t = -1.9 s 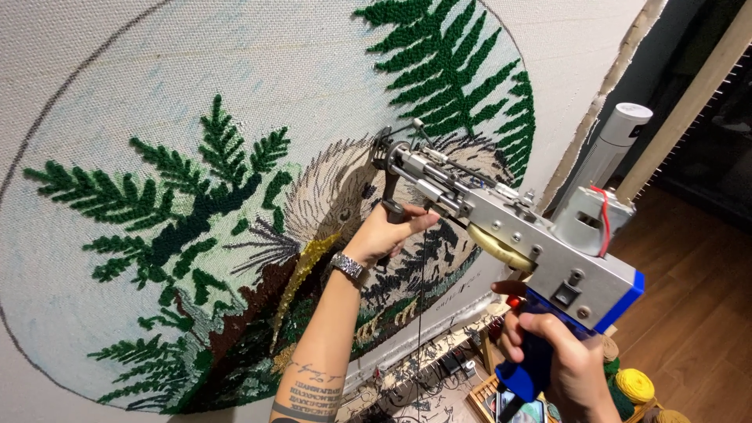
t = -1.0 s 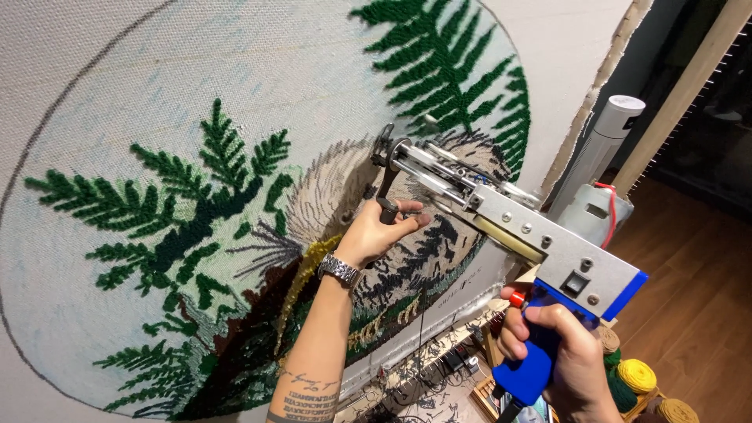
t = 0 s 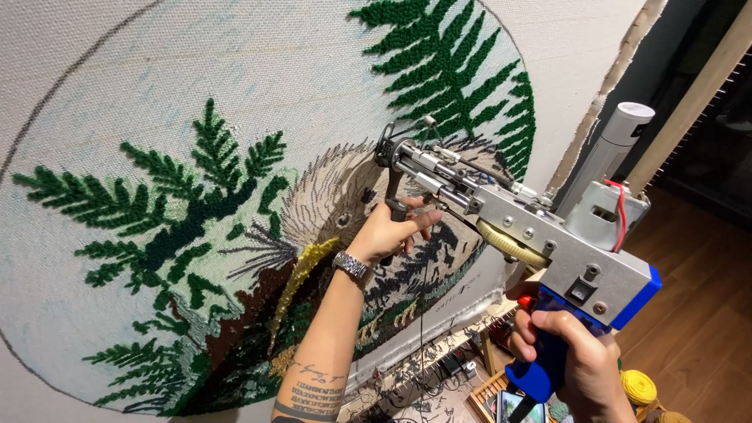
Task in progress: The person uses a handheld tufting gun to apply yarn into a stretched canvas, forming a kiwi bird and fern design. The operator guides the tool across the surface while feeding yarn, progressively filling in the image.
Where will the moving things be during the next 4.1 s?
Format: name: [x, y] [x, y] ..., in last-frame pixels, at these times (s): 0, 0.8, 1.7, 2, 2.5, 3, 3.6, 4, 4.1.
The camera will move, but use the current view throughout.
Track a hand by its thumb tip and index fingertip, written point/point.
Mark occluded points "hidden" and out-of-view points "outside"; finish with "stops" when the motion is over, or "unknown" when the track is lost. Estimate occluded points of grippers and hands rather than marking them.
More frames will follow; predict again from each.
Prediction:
silver and blue tufting gun: [538, 237] [547, 248] [543, 244] [529, 236] [521, 234] [506, 231] [511, 242] [500, 250] [499, 249]
left hand: [439, 214]/[428, 203] [441, 219]/[444, 226] [314, 169]/[311, 157] [300, 153]/[309, 149] [304, 178]/[308, 189] [391, 240]/[398, 218] [402, 243]/[412, 241] [396, 244]/[409, 238] [392, 244]/[407, 235]
right hand: [536, 314]/[547, 329] [556, 323]/[538, 297] [557, 311]/[542, 301] [545, 309]/[541, 321] [538, 303]/[531, 319] [530, 306]/[514, 306] [533, 324]/[528, 312] [518, 336]/[517, 310] [516, 338]/[517, 310]

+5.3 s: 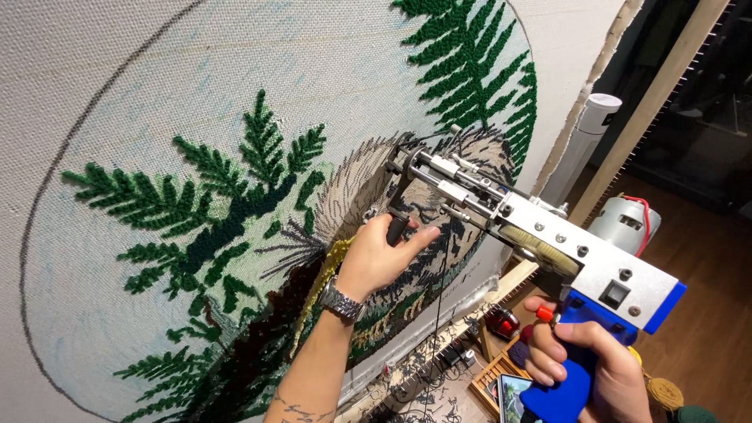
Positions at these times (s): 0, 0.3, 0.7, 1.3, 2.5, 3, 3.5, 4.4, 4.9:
silver and blue tufting gun: [557, 241] [549, 238] [543, 233] [538, 249] [536, 255] [551, 276] [567, 280] [558, 281] [545, 283]
left hand: [436, 232]/[415, 242] [430, 227]/[412, 240] [425, 222]/[412, 233] [421, 225]/[411, 234] [416, 217]/[408, 237] [457, 238]/[457, 226] [459, 244]/[458, 240] [454, 240]/[452, 234] [445, 250]/[443, 243]
right hand: [560, 327]/[525, 309] [549, 325]/[521, 306] [541, 319]/[511, 302] [532, 331]/[543, 358] [526, 329]/[529, 352] [554, 349]/[542, 323] [568, 357]/[565, 348] [563, 361]/[535, 322] [548, 369]/[522, 328]

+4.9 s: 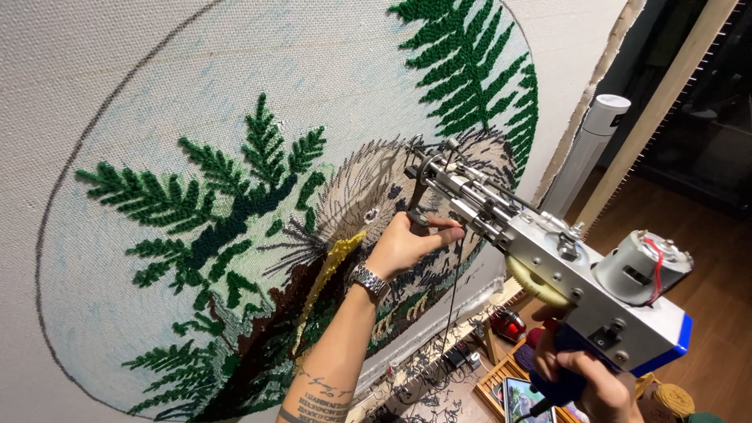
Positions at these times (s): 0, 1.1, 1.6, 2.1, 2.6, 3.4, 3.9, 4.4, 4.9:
silver and blue tufting gun: [559, 268] [569, 251] [566, 249] [584, 254] [560, 242] [548, 243] [543, 246] [546, 266] [537, 247]
left hand: [460, 236]/[458, 231] [457, 236]/[454, 230] [458, 232]/[453, 226] [464, 241]/[461, 234] [446, 233]/[450, 227] [449, 221]/[444, 220] [446, 219]/[441, 220] [440, 228]/[446, 226] [437, 218]/[423, 231]
right hand: [563, 352]/[536, 314] [578, 348]/[581, 362] [575, 347]/[578, 369] [592, 358]/[593, 377] [569, 342]/[573, 360] [550, 318]/[553, 349] [534, 323]/[541, 325] [527, 329]/[527, 343] [522, 318]/[529, 352]

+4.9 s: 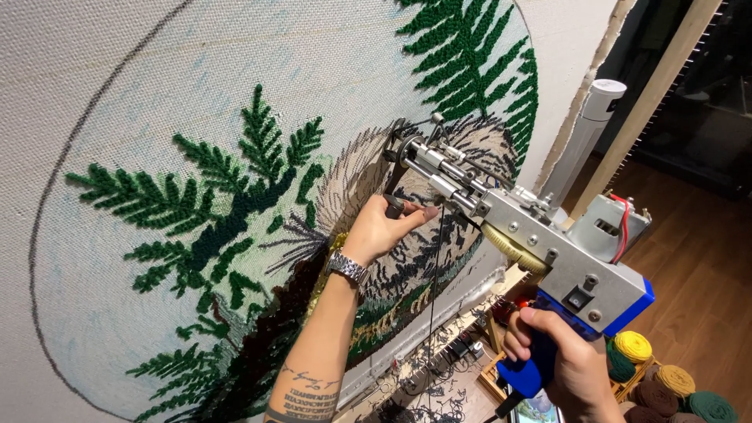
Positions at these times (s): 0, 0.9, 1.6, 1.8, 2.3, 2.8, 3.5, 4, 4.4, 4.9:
silver and blue tufting gun: [536, 237] [538, 220] [538, 211] [547, 206] [550, 205] [553, 203] [594, 234] [565, 225] [565, 227] [537, 221]
left hand: [436, 212]/[422, 226] [524, 372]/[524, 363] [438, 213]/[428, 201] [425, 196]/[418, 209] [426, 193]/[413, 217] [426, 189]/[416, 207] [485, 209]/[484, 208] [462, 227]/[460, 225] [463, 222]/[459, 221] [443, 206]/[441, 206]
right hand: [524, 308]/[532, 342] [529, 288]/[535, 320] [533, 280]/[539, 310] [545, 275]/[552, 296] [544, 272]/[555, 294] [549, 274]/[557, 296] [596, 314]/[578, 311] [577, 306]/[589, 331] [576, 306]/[563, 305] [539, 298]/[509, 271]

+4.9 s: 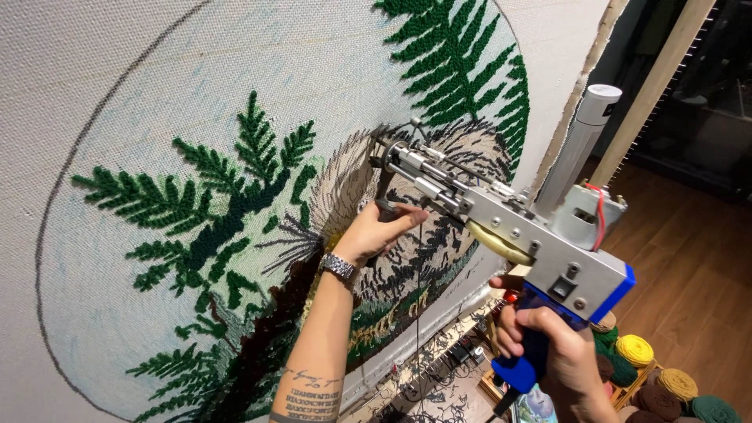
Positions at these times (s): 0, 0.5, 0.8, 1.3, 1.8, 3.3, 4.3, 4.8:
silver and blue tufting gun: [517, 233] [520, 235] [517, 229] [526, 234] [547, 244] [511, 235] [519, 225] [523, 216]
left hand: [423, 218]/[424, 217] [421, 222]/[423, 222] [419, 215]/[423, 211] [424, 219]/[426, 191] [438, 223]/[445, 221] [419, 222]/[414, 209] [422, 223]/[416, 208] [423, 214]/[422, 198]
right hand: [518, 313]/[488, 285] [523, 315]/[534, 333] [519, 308]/[501, 306] [534, 322]/[544, 340] [558, 333]/[564, 337] [520, 317]/[531, 312] [534, 312]/[534, 297] [541, 302]/[555, 307]

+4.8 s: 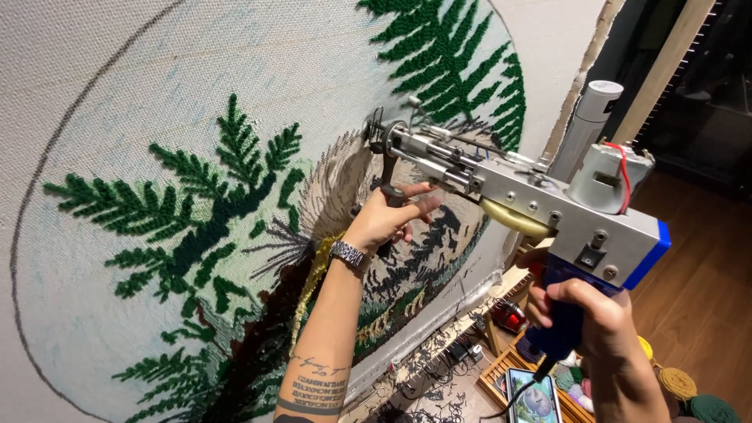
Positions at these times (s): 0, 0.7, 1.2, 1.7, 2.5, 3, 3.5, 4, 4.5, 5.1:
silver and blue tufting gun: [536, 204] [576, 231] [540, 221] [522, 214] [518, 221] [551, 239] [550, 237] [524, 229] [522, 229] [513, 216]
left hand: [435, 203]/[433, 187] [458, 218]/[461, 213] [443, 219]/[444, 220] [433, 213]/[429, 214] [429, 214]/[429, 210] [447, 229]/[449, 226] [446, 233]/[451, 225] [433, 222]/[436, 216] [428, 219]/[432, 214] [426, 213]/[425, 204]
right hand: [554, 289]/[568, 293] [597, 323]/[572, 310] [563, 305]/[562, 290] [542, 298]/[546, 281] [532, 295]/[542, 290] [568, 325]/[566, 312] [570, 324]/[576, 340] [541, 312]/[538, 295] [529, 299]/[540, 312] [528, 287]/[532, 275]

